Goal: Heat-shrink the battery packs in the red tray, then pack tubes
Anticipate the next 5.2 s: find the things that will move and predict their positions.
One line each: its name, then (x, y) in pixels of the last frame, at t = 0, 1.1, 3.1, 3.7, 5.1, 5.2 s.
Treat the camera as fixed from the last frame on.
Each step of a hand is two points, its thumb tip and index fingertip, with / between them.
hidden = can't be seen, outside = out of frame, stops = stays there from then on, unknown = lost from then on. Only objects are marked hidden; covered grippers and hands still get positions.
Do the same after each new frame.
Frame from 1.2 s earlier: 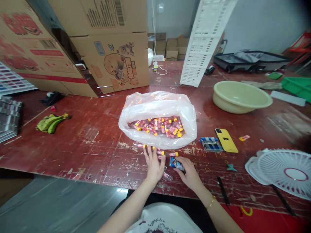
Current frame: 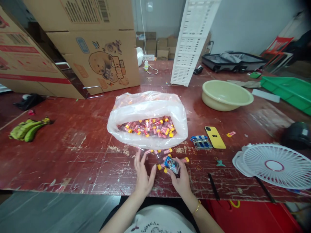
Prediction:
thick stack of blue sleeve labels: (172, 165) (177, 168) (167, 164) (178, 169) (174, 169) (175, 164)
left hand: (155, 165)/(148, 152) (174, 163)/(173, 165) (169, 168)/(170, 157) (179, 159)/(183, 163) (176, 181)/(179, 172) (177, 177)/(178, 161)
right hand: (170, 169)/(175, 158) (208, 168)/(205, 166) unknown

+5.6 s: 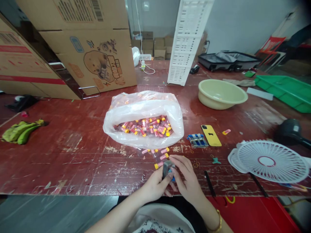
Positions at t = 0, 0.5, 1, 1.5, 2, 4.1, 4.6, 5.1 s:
thick stack of blue sleeve labels: (168, 171) (166, 171) (166, 172) (159, 182) (126, 166) (123, 166) stops
left hand: (175, 172)/(175, 172) (175, 173)/(172, 177) (174, 176)/(172, 179) (156, 177)/(166, 184) (128, 166)/(127, 165) (64, 220)/(60, 201) (62, 221)/(67, 198) (109, 208)/(95, 181)
right hand: (175, 171)/(170, 161) (174, 169)/(172, 169) (174, 168)/(171, 169) (167, 178)/(166, 177) (167, 175)/(168, 171) unknown

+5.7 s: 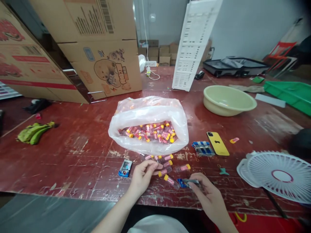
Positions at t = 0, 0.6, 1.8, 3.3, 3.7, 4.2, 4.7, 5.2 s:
thin stack of blue sleeve labels: (188, 183) (181, 179) (168, 182) (166, 174) (168, 170) (171, 175) (173, 179) (181, 199)
pink tube with yellow cap: (170, 181) (170, 181) hidden (182, 169) (178, 175) (183, 176) (186, 179) (236, 230)
left hand: (157, 164)/(156, 169) (168, 157)/(167, 159) (175, 179)/(178, 185) (180, 185)/(174, 179) (179, 171)/(180, 172) (184, 180)/(182, 178) (186, 183)/(185, 182) (193, 204)/(188, 200)
right hand: (192, 184)/(192, 183) (182, 179)/(182, 179) (177, 174)/(173, 165) (186, 167)/(188, 162) (175, 185)/(178, 168) (175, 190)/(183, 169) (188, 177)/(188, 175) (248, 226)/outside

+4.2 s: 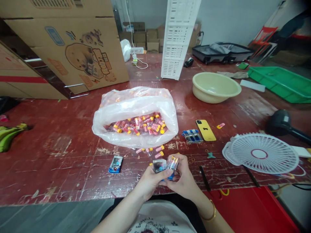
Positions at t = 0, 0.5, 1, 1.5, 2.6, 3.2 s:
thin stack of blue sleeve labels: (160, 167) (162, 170) (171, 188) (166, 188) (160, 178) (161, 171)
pink tube with yellow cap: (173, 166) (175, 169) (221, 203) hidden hidden hidden
pink tube with yellow cap: (176, 156) (176, 156) (176, 156) (176, 156) (178, 163) (169, 174)
left hand: (173, 171)/(171, 168) (175, 173)/(174, 171) (182, 190)/(178, 187) (177, 190)/(175, 189) (176, 188)/(168, 182) (172, 168)/(173, 169)
right hand: (165, 180)/(172, 160) (177, 166)/(177, 164) (230, 198)/(228, 204) (223, 197)/(229, 201) (180, 166)/(184, 161) (167, 186)/(169, 165)

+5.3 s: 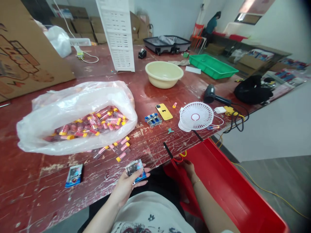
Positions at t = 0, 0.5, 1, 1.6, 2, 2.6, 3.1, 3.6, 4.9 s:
thin stack of blue sleeve labels: (136, 170) (138, 170) (137, 169) (166, 187) (157, 182) (147, 175) (114, 172) (108, 171) (117, 163)
pink tube with yellow cap: (122, 156) (122, 156) (122, 156) (122, 156) (122, 156) (122, 156) (122, 156) hidden (133, 158)
left hand: (144, 168)/(145, 165) (146, 168)/(147, 166) (146, 166)/(146, 164) (171, 187)/(172, 190) (162, 181)/(163, 181) (150, 173)/(153, 172) (121, 166)/(128, 163) (114, 164)/(120, 163) (125, 156)/(132, 158)

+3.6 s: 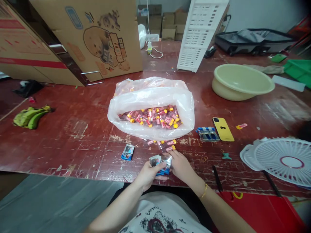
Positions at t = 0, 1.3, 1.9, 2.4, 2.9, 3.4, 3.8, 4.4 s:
thin stack of blue sleeve labels: (158, 164) (172, 163) (172, 163) (180, 176) (180, 175) (165, 165) (164, 165) (169, 167)
pink tube with yellow cap: hidden (182, 164) (182, 166) (249, 215) hidden hidden hidden hidden
pink tube with yellow cap: (170, 148) (170, 148) (170, 148) (170, 148) (170, 148) (171, 149) (184, 149) (181, 160)
left hand: (168, 163)/(168, 161) (186, 163)/(185, 166) (186, 165)/(185, 166) (191, 179)/(187, 177) (190, 179)/(188, 178) (174, 168)/(170, 165) (175, 170)/(171, 165) (181, 167)/(180, 167)
right hand: (171, 162)/(163, 155) (174, 175)/(183, 158) (174, 176)/(182, 157) (260, 213)/(259, 220) (226, 197)/(229, 198) (177, 155)/(172, 149) (186, 151)/(186, 147) (182, 156)/(185, 156)

